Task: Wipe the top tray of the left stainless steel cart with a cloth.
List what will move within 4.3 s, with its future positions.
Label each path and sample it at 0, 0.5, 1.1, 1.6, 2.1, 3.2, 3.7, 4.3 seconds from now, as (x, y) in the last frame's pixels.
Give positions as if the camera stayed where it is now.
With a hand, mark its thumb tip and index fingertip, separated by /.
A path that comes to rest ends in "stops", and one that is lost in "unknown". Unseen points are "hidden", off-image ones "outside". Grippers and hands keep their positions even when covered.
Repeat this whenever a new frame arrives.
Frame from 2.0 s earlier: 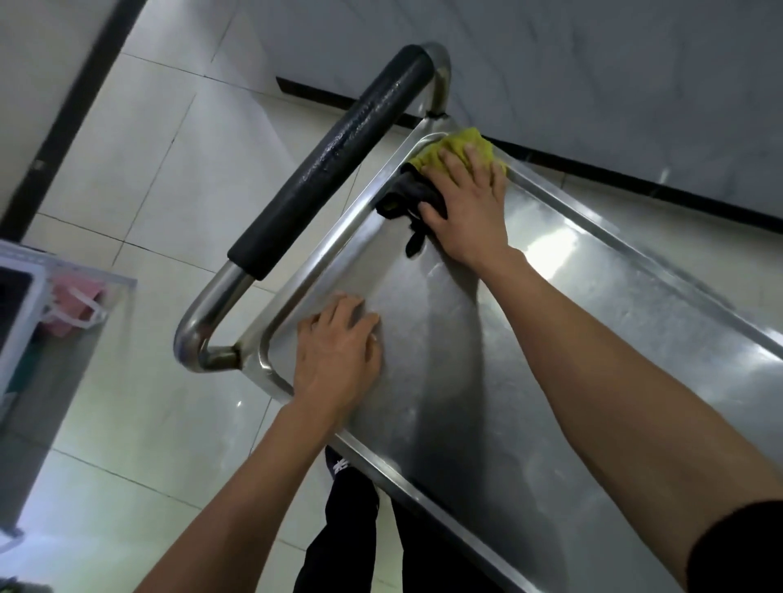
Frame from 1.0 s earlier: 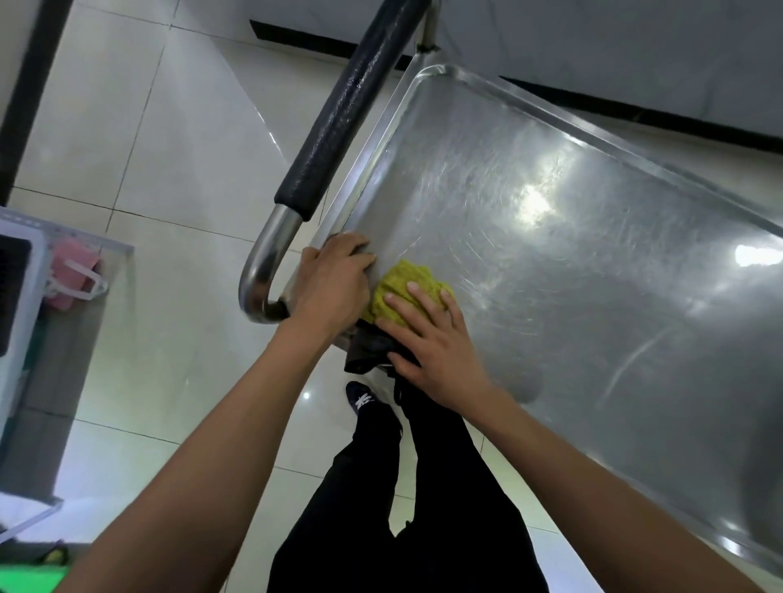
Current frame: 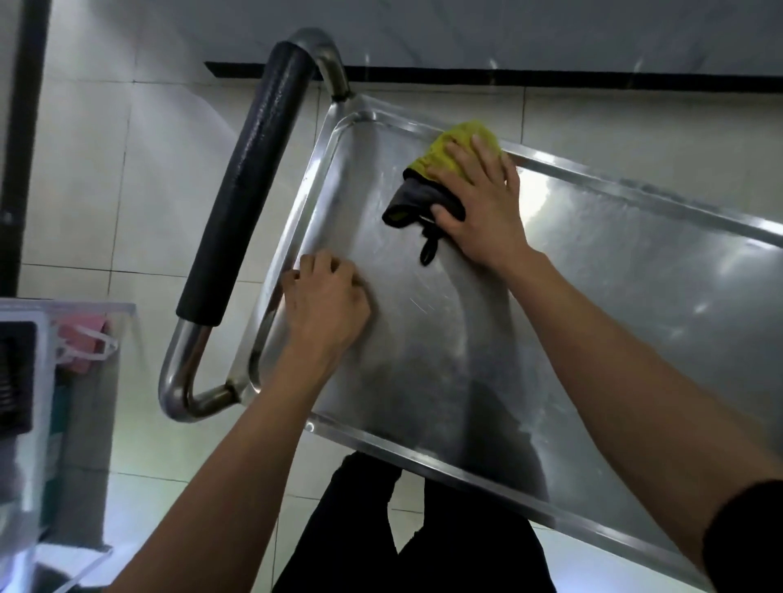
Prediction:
yellow and dark gray cloth: (440, 174) (437, 294) (411, 407) (494, 266) (516, 212) (526, 398) (602, 218) (583, 370)
left hand: (350, 285)/(348, 280) (373, 270)/(382, 242) (436, 281)/(454, 256) (432, 259)/(449, 247) (442, 268)/(452, 238) (497, 321)/(505, 317) (512, 321)/(510, 317) (497, 345)/(512, 308)
right hand: (439, 205)/(435, 166) (418, 317)/(425, 292) (398, 437)/(400, 405) (490, 286)/(507, 240) (505, 237)/(517, 190) (540, 435)/(527, 380) (604, 246)/(604, 199) (581, 401)/(585, 353)

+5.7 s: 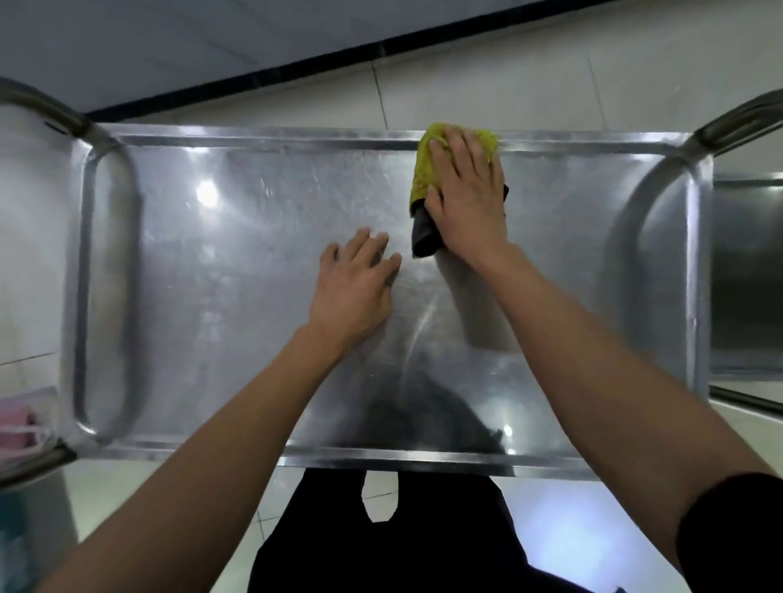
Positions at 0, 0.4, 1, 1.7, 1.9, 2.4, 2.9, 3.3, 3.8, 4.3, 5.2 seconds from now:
yellow and dark gray cloth: (450, 181) (469, 304) (495, 413) (521, 189) (521, 181) (553, 385) (571, 426) (598, 302) (615, 184) (633, 420) (659, 213)
left hand: (383, 278)/(391, 258) (411, 323)/(415, 295) (434, 357)/(441, 324) (450, 281)/(449, 264) (458, 279)/(452, 258) (494, 337)/(489, 307) (509, 337)/(496, 325) (531, 286)/(528, 278) (532, 292)/(531, 274) (552, 330)/(551, 300) (569, 316)/(557, 314)
right hand: (437, 187)/(440, 145) (455, 316)/(459, 272) (484, 424)/(490, 380) (511, 193)/(514, 150) (512, 187)/(514, 145) (541, 392)/(552, 350) (564, 435)/(570, 392) (587, 307)/(597, 263) (605, 194)/(618, 150) (619, 429)/(624, 389) (639, 211)/(650, 176)

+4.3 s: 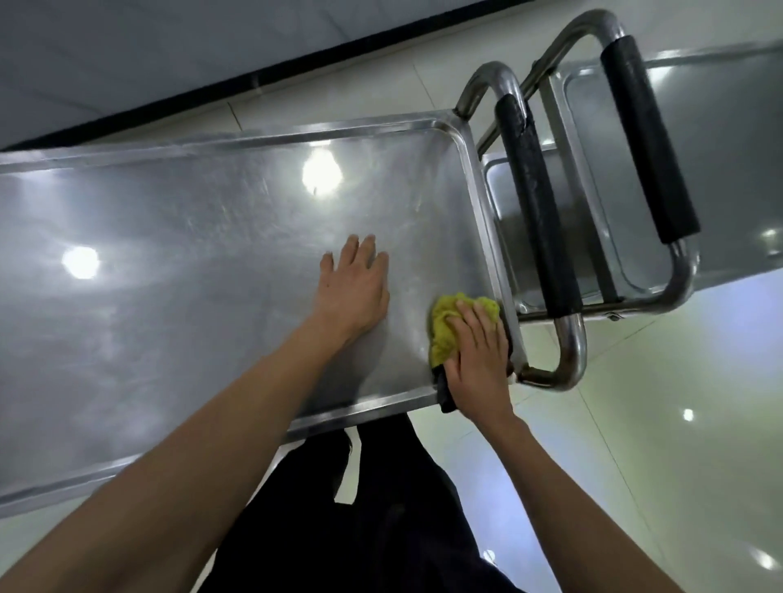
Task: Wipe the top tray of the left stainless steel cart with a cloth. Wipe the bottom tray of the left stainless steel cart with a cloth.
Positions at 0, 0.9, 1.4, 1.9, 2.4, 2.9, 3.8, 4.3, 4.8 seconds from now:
yellow and dark gray cloth: (461, 340) (441, 173) (444, 217) (437, 367) (385, 443) (227, 546) (177, 421) (147, 407) (117, 410)
left hand: (379, 281)/(376, 258) (392, 267)/(385, 269) (375, 282)/(379, 267) (343, 378)/(349, 350) (279, 536)/(288, 494) outside/(142, 567) (124, 464)/(126, 444) (109, 455)/(114, 445) (105, 468)/(102, 449)
right hand: (453, 351)/(451, 317) (425, 173)/(427, 146) (416, 225)/(431, 191) (404, 382)/(421, 347) (382, 467)/(377, 432) (227, 561)/(220, 528) (177, 431)/(172, 409) (151, 415)/(141, 389) (116, 420)/(103, 401)

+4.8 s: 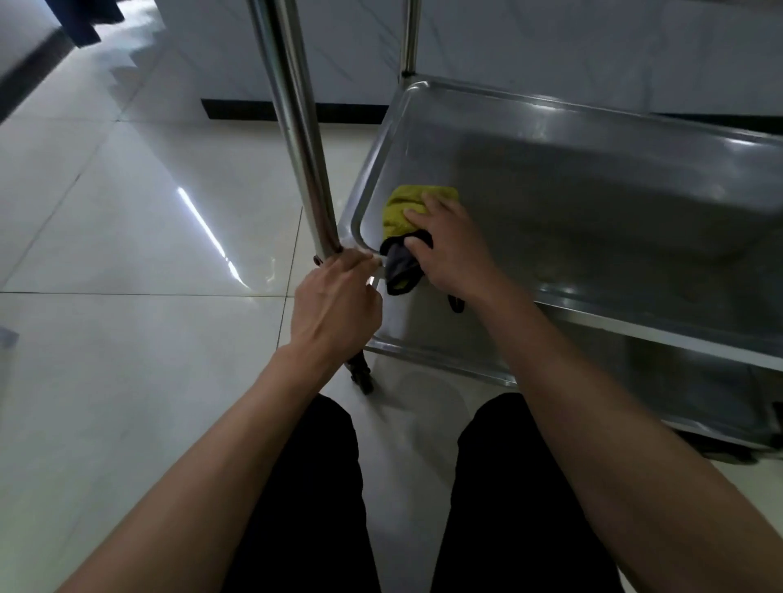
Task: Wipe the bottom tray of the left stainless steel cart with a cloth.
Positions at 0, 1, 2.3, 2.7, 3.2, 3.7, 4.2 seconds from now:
yellow and dark gray cloth: (415, 227) (569, 255) (520, 221) (494, 222) (494, 240) (376, 206) (532, 232)
left hand: (365, 288)/(377, 261) (545, 300)/(532, 288) (416, 247)/(409, 251) (421, 269)/(411, 274) (399, 266)/(394, 280) (392, 274)/(380, 285) (477, 274)/(472, 258)
right hand: (409, 236)/(405, 208) (580, 272)/(566, 246) (521, 230)/(512, 207) (494, 233)/(483, 208) (495, 249)/(486, 221) (380, 216)/(360, 195) (538, 238)/(524, 212)

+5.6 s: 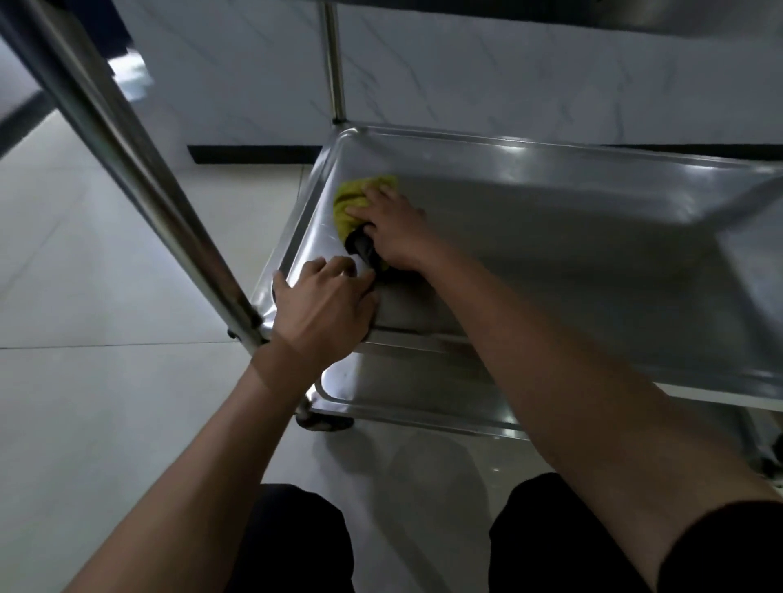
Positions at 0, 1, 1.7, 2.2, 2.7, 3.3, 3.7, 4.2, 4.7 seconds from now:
yellow and dark gray cloth: (363, 214) (593, 248) (643, 313) (611, 304) (624, 306) (772, 317) outside outside (658, 269)
left hand: (372, 287)/(371, 276) (578, 327)/(562, 320) (593, 342)/(568, 318) (561, 332)/(543, 309) (589, 323)/(571, 319) (744, 337)/(718, 331) (782, 357)/(748, 347) (735, 328)/(714, 312) (657, 322)/(644, 317)
right hand: (367, 224)/(346, 210) (603, 259)/(587, 235) (653, 331)/(634, 296) (619, 323)/(606, 290) (629, 318)/(612, 286) (782, 336)/(757, 304) outside outside (666, 284)/(638, 256)

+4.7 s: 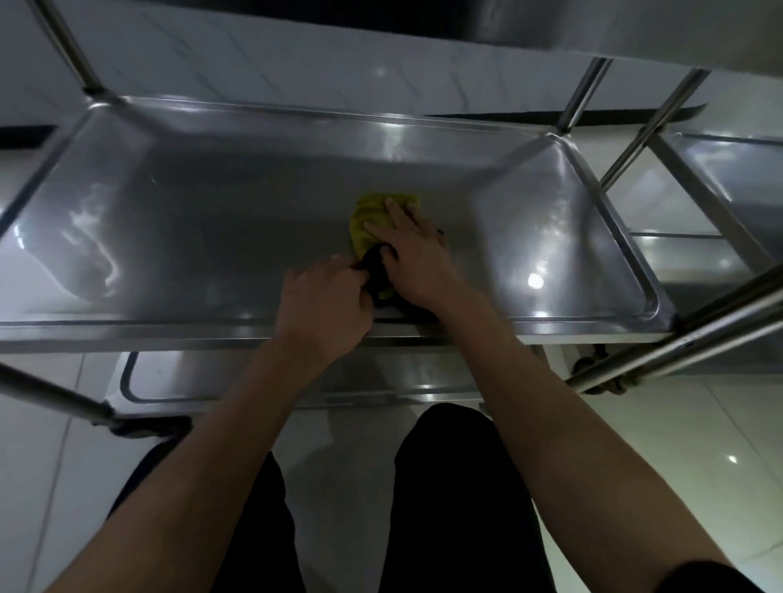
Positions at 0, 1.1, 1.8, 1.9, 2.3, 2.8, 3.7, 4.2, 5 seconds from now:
yellow and dark gray cloth: (382, 234) (601, 238) (423, 209) (371, 206) (324, 205) (513, 199) (564, 296) (556, 285) (516, 287)
left hand: (362, 285)/(365, 281) (486, 279)/(472, 292) (358, 267)/(355, 263) (347, 270)/(345, 265) (330, 275)/(327, 269) (459, 275)/(438, 272) (458, 275)/(449, 267) (469, 332)/(450, 287) (425, 309)/(419, 294)
right hand: (386, 247)/(367, 222) (611, 247)/(595, 223) (430, 217)/(412, 196) (380, 217)/(359, 197) (338, 213)/(313, 196) (524, 208)/(507, 185) (558, 318)/(556, 292) (528, 312)/(539, 285) (520, 323)/(507, 287)

